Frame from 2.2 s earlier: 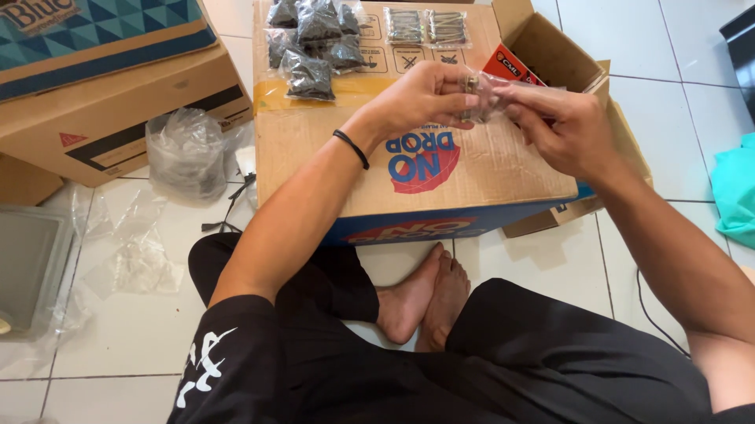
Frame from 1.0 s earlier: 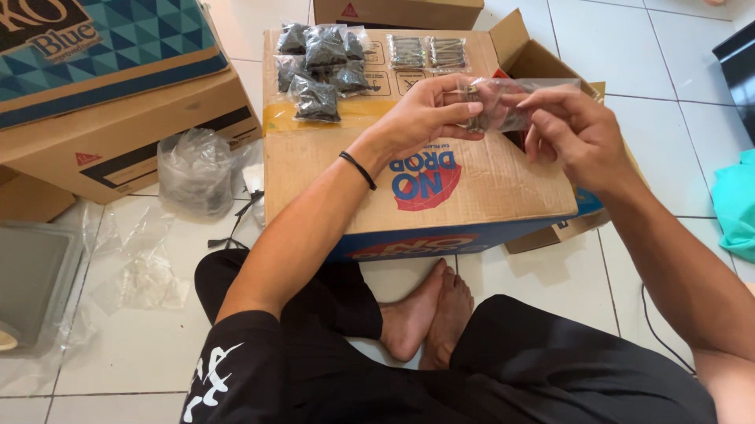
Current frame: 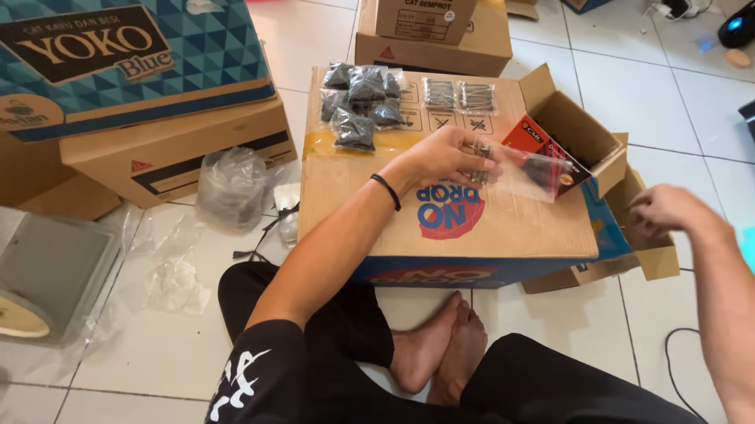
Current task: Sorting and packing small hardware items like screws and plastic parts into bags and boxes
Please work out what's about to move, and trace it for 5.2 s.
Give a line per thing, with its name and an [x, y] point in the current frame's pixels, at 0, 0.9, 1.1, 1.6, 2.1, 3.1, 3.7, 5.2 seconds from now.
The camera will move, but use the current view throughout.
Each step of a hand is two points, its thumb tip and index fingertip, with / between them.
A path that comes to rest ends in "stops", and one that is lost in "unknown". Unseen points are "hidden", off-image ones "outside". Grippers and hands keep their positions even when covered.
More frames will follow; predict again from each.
clear plastic bag of screws: [514, 168] [525, 174] [526, 173] [526, 171] [528, 157] [532, 152] [534, 143] [536, 159]
few long metal screws: hidden hidden hidden [651, 203] [622, 150] [571, 158] [620, 124] [530, 157]
left hand: [493, 166]/[500, 163] [499, 170]/[505, 165] [499, 169]/[505, 165] [498, 166]/[504, 163] [499, 157]/[505, 151] [500, 122]/[506, 138] [498, 116]/[506, 134] [513, 144]/[522, 146]
right hand: [642, 212]/[628, 209] [620, 232]/[624, 244] [620, 226]/[621, 238] [650, 196]/[644, 201] [648, 146]/[638, 133] [594, 155]/[581, 140] [655, 136]/[649, 106] [555, 181]/[546, 141]

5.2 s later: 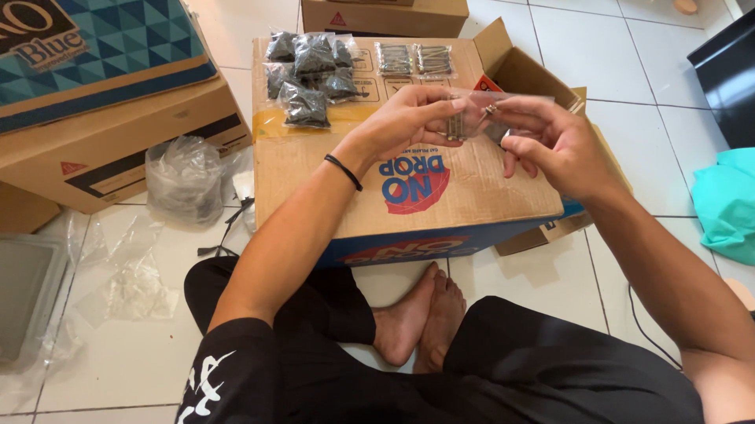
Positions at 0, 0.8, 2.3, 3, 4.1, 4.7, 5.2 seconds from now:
clear plastic bag of screws: [490, 118] [484, 123] [480, 104] stops
few long metal screws: hidden hidden hidden [616, 137] [487, 175] [551, 115] [531, 103]
left hand: [465, 104]/[475, 105] [463, 116]/[466, 112] [456, 97]/[451, 101] [452, 97]/[447, 103] [443, 68]/[452, 88] [442, 68]/[456, 86] [445, 69]/[459, 88]
right hand: [510, 139]/[498, 98] [520, 136]/[504, 127] [574, 180]/[563, 174] [590, 149]/[607, 134] [499, 179]/[494, 174] [562, 121]/[548, 112] [541, 124]/[530, 98]

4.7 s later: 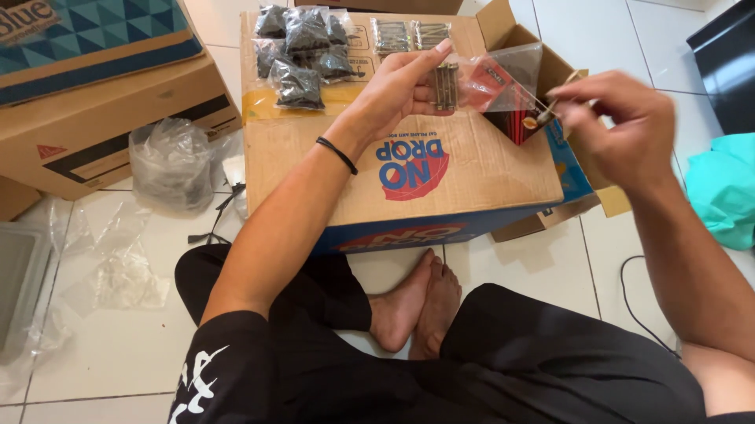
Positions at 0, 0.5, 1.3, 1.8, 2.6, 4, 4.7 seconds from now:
clear plastic bag of screws: [486, 82] [486, 86] [484, 75] [488, 83] [494, 109] stops
few long metal screws: [557, 98] [537, 85] [551, 69] [512, 86] hidden hidden hidden
left hand: [446, 47]/[459, 66] [449, 48]/[462, 69] [447, 46]/[455, 66] [454, 55]/[462, 74] [476, 107]/[479, 98] [468, 99]/[471, 93] [469, 105]/[469, 100]
right hand: [568, 104]/[555, 95] [547, 107]/[536, 80] [558, 99]/[544, 67] [545, 102]/[528, 76] [506, 115]/[504, 93] [642, 59]/[631, 70] [578, 171]/[571, 167]

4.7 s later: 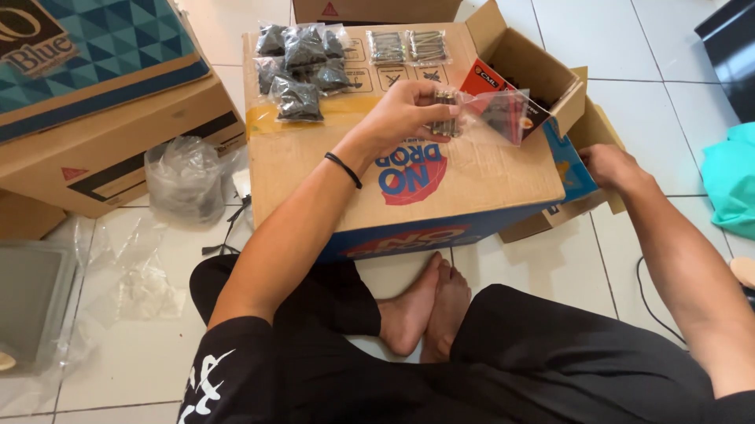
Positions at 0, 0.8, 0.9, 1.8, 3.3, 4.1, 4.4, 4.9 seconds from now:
clear plastic bag of screws: [479, 115] [475, 114] [475, 114] [476, 104] [478, 92] [489, 118] stops
few long metal screws: hidden hidden [598, 138] [592, 91] [533, 76] [473, 120] hidden hidden
left hand: [458, 112]/[458, 107] [455, 110]/[457, 106] [455, 110]/[457, 105] [455, 101]/[458, 95] [448, 84]/[453, 90] [467, 124]/[474, 103] [469, 117]/[477, 97] [468, 109]/[473, 94]
right hand: [580, 169]/[573, 166] [595, 147]/[586, 142] [599, 143]/[592, 136] [573, 91]/[608, 80] [553, 105]/[544, 70] [495, 153]/[487, 114] [501, 135]/[498, 116] [516, 127]/[514, 131]

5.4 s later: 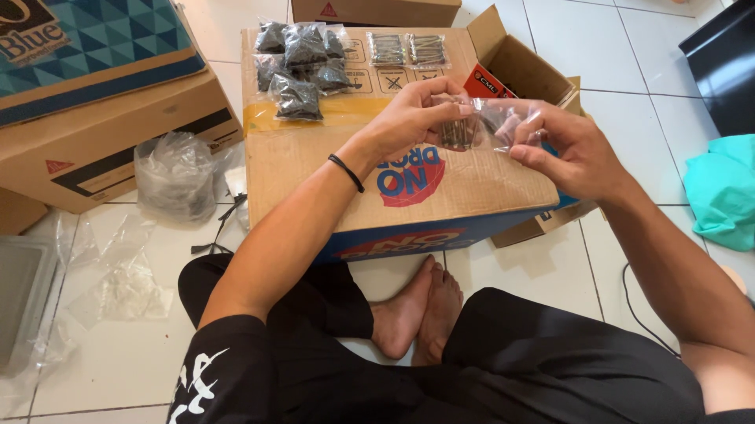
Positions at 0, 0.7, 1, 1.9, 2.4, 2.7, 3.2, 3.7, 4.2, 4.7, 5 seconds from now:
clear plastic bag of screws: [486, 124] [488, 119] [488, 101] [455, 99] [463, 104] [462, 105] [459, 103] [445, 86] stops
left hand: [470, 109]/[465, 108] [472, 114]/[476, 108] [470, 100]/[475, 87] [435, 90]/[432, 112] [451, 103]/[414, 130] [453, 105]/[418, 129] [449, 103]/[443, 115] [435, 77]/[432, 74] [423, 63]/[429, 64] [423, 66]/[430, 66] [417, 73]/[438, 59]
right hand: [514, 151]/[518, 154] [517, 146]/[520, 137] [481, 148]/[489, 114] [430, 109]/[434, 113] [434, 118]/[418, 124] [432, 121]/[419, 128] [432, 118]/[419, 128] [436, 111]/[424, 117] [438, 106]/[422, 116] [433, 112]/[427, 129] [436, 109]/[427, 123]

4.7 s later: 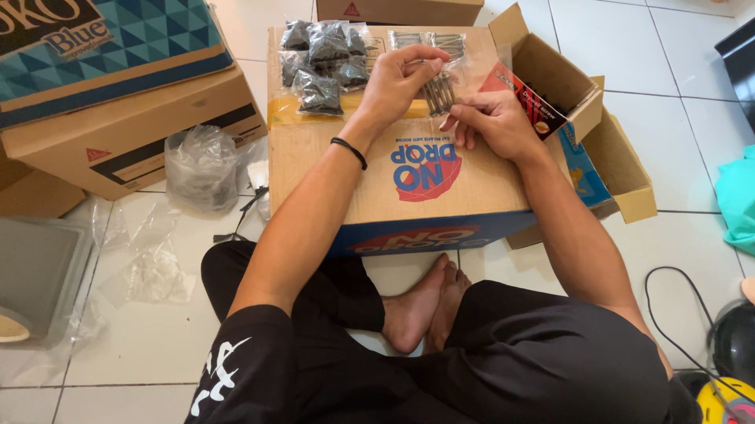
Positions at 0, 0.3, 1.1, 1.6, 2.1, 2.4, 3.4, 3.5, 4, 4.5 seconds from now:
clear plastic bag of screws: [462, 82] [463, 83] [468, 99] [466, 93] [469, 88] [471, 83] [466, 88] [466, 88] [461, 93] [440, 96]
left hand: [443, 63]/[449, 63] [436, 69]/[458, 55] [455, 84]/[450, 84] [454, 85]/[449, 71] [456, 74]/[453, 65] [454, 100]/[444, 88] [453, 81]/[447, 84] [455, 82]/[448, 83] [451, 85]/[450, 82] [439, 87]/[443, 79]
right hand: [450, 109]/[444, 126] [454, 105]/[445, 119] [454, 103]/[446, 116] [448, 110]/[454, 117] [446, 116]/[453, 109] [446, 106]/[451, 101] [453, 107]/[443, 120] [453, 105]/[445, 120] [456, 97]/[452, 118] [456, 97]/[447, 100]

